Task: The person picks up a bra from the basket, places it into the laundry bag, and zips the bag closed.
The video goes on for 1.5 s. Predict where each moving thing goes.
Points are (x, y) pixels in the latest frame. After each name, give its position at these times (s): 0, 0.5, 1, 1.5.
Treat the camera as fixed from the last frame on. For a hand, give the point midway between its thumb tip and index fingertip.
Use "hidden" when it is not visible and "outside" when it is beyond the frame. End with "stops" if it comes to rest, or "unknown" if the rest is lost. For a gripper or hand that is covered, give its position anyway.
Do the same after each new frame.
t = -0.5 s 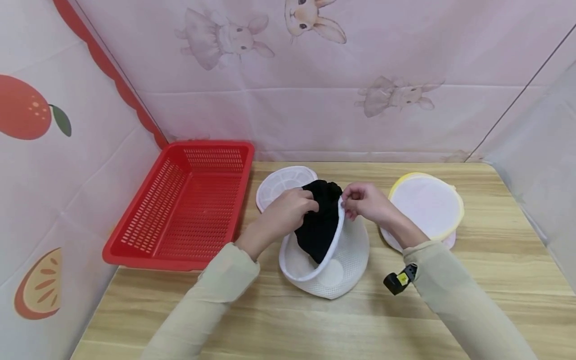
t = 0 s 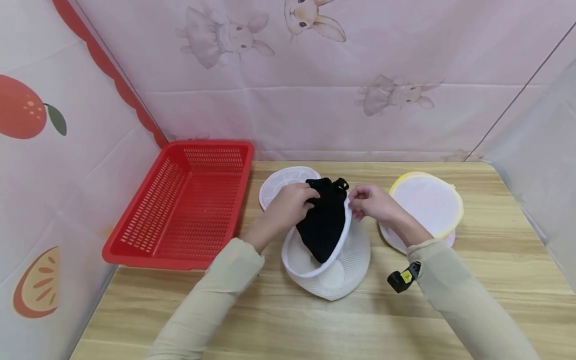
left hand: (311, 201) (299, 199) (278, 220) (288, 223)
right hand: (345, 205) (355, 209) (358, 209) (363, 210)

